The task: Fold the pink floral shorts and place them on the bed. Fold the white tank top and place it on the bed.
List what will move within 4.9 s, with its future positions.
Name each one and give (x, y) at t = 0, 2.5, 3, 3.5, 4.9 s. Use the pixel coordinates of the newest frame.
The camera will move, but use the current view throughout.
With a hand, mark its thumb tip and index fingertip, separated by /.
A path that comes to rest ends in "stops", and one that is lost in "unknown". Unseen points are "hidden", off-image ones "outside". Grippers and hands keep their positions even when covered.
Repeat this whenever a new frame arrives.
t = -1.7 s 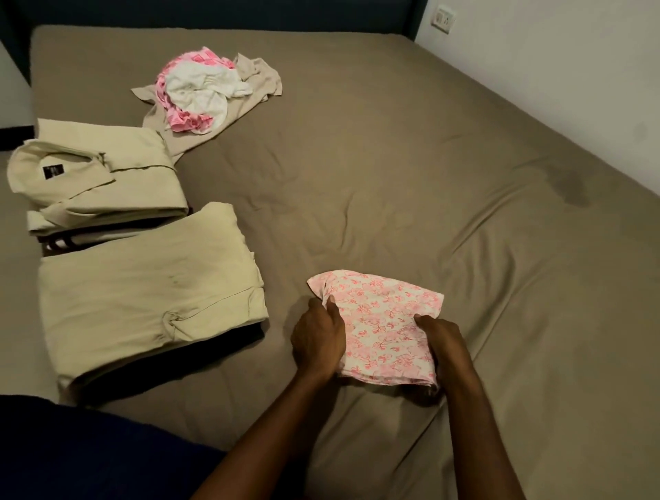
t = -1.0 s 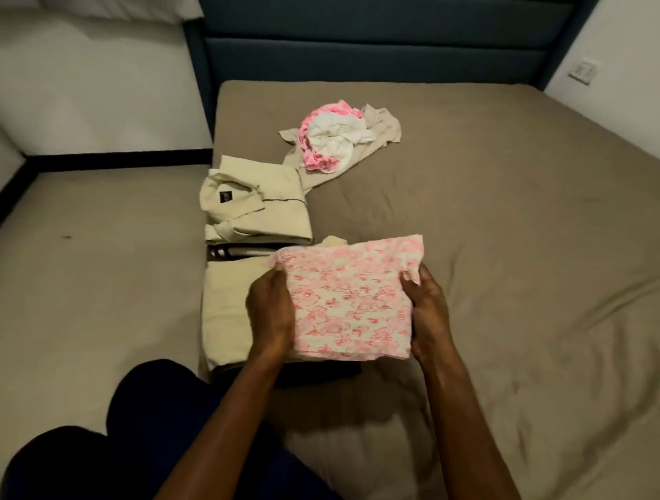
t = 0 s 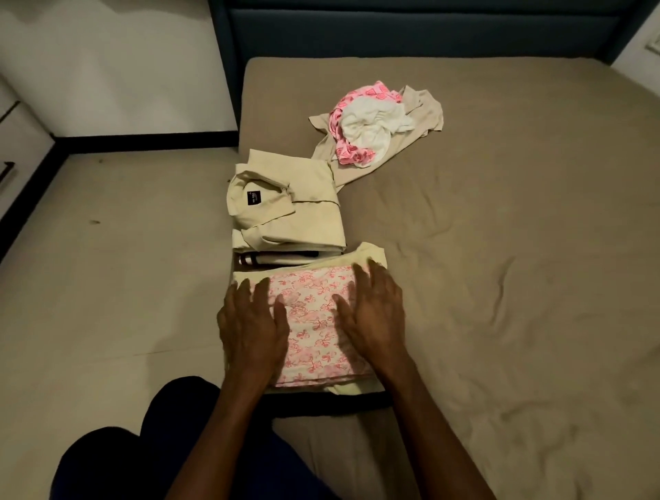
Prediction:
white tank top: (372, 124) hidden (452, 225) (512, 302) outside

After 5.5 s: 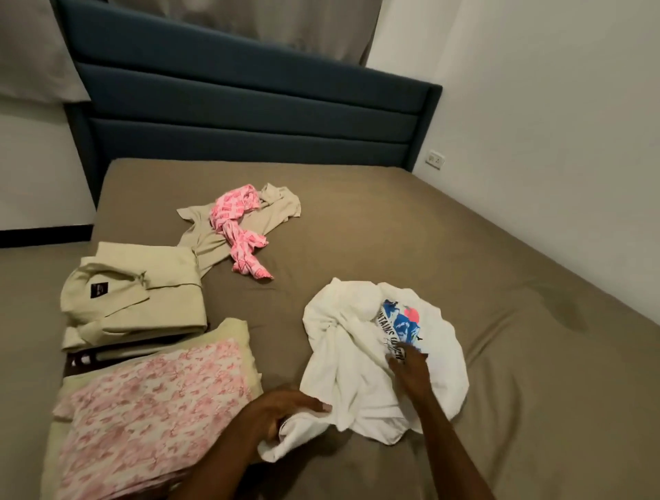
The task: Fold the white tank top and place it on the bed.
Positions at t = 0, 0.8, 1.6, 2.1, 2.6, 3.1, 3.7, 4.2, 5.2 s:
white tank top: (371, 356) (367, 366) (353, 375) (354, 307) (426, 166) (463, 315) (412, 487) (408, 480) (419, 488)
left hand: (325, 418)/(317, 413) (326, 441)/(318, 403) (269, 320)/(272, 339) (263, 254)/(259, 245) (329, 32)/(330, 42) (298, 296)/(305, 293) outside outside outside
right hand: (390, 362)/(399, 356) (377, 375)/(377, 375) (427, 348)/(422, 326) (454, 234)/(447, 226) (596, 88)/(595, 79) outside outside outside outside

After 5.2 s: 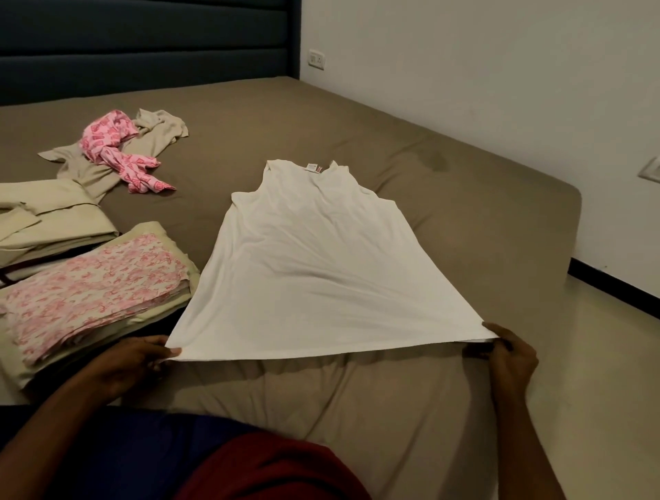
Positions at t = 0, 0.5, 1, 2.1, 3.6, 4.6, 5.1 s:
white tank top: (320, 266) (319, 254) (321, 75) (327, 265) (327, 271) (332, 265) (329, 265)
left hand: (177, 355)/(184, 350) (187, 281)/(200, 274) outside (187, 344)/(184, 349) (230, 207)/(226, 213) (234, 192)/(224, 198) (270, 231)/(235, 219)
right hand: (495, 352)/(484, 330) (460, 295)/(458, 281) (468, 21)/outside (489, 335)/(487, 317) (396, 203)/(400, 206) (400, 201)/(405, 202) (383, 192)/(403, 190)

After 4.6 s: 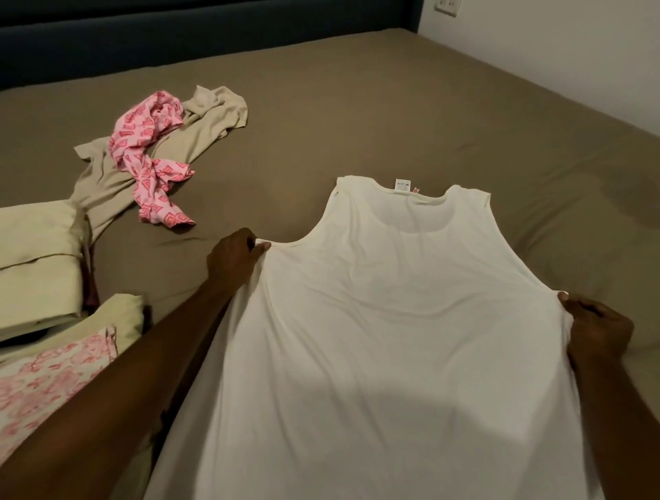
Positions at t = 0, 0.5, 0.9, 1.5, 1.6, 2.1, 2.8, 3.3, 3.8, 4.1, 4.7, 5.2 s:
white tank top: (402, 361) (396, 368) (396, 368) (396, 368) (396, 368) (396, 368) (396, 368) (396, 368) (396, 368) (375, 398) outside outside
left hand: (266, 242)/(251, 249) (292, 353)/(245, 312) (253, 364)/(204, 324) (311, 334)/(302, 292) (295, 299)/(285, 274) (322, 349)/(285, 302) (293, 482)/(226, 392) outside outside outside outside outside
right hand: (557, 297)/(566, 297) (530, 290)/(576, 292) (329, 291)/(351, 269) (456, 326)/(490, 308) (457, 324)/(491, 303) (461, 325)/(492, 307) (463, 431)/(526, 425) outside outside outside outside outside

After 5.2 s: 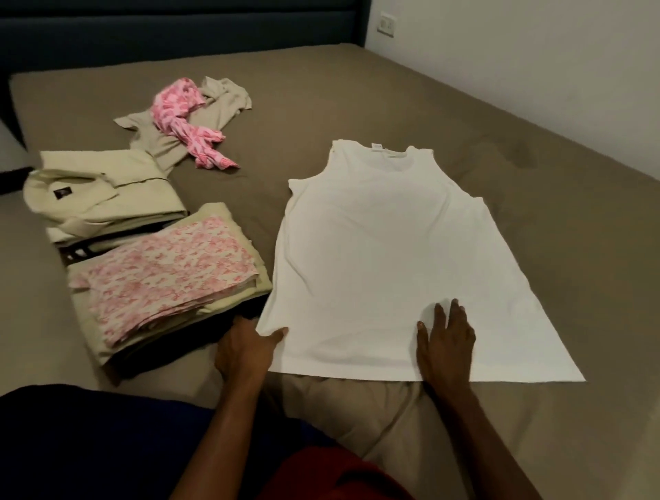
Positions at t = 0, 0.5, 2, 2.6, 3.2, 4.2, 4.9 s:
left hand: (287, 329)/(253, 332) (294, 325)/(288, 330) (329, 359)/(313, 358) (353, 364)/(346, 364) (353, 374)/(351, 381) (278, 325)/(264, 333) (275, 319)/(273, 308)
right hand: (420, 323)/(439, 312) (353, 320)/(364, 291) (402, 377)/(406, 349) (429, 368)/(426, 357) (439, 393)/(431, 387) (316, 289)/(314, 284) (270, 227)/(286, 222)

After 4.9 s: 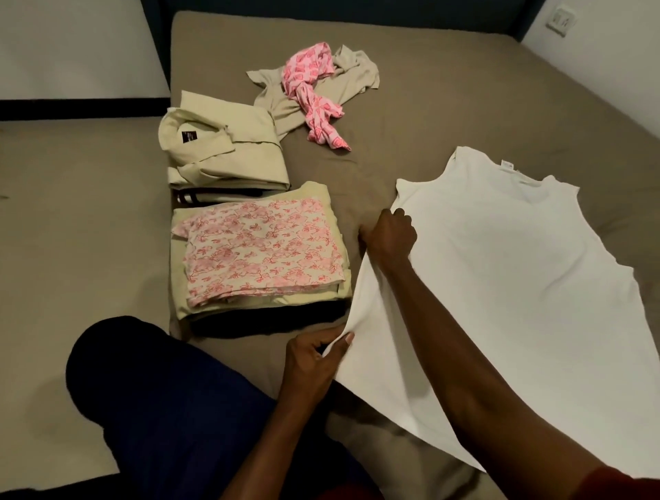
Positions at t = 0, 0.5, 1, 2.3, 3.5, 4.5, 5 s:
white tank top: (505, 314) (532, 321) (545, 320) (556, 325) (575, 350) (582, 355) (582, 355)
left hand: (349, 337)/(351, 324) (402, 354)/(409, 337) (419, 358)/(423, 337) (512, 408)/(518, 382) (448, 426)/(460, 395) (496, 414)/(493, 379) (525, 496)/(548, 452)
right hand: (365, 226)/(384, 226) (389, 216)/(408, 232) (433, 213)/(434, 220) (508, 232)/(507, 232) (540, 413)/(559, 411) (541, 454)/(557, 417) (630, 469)/(641, 455)

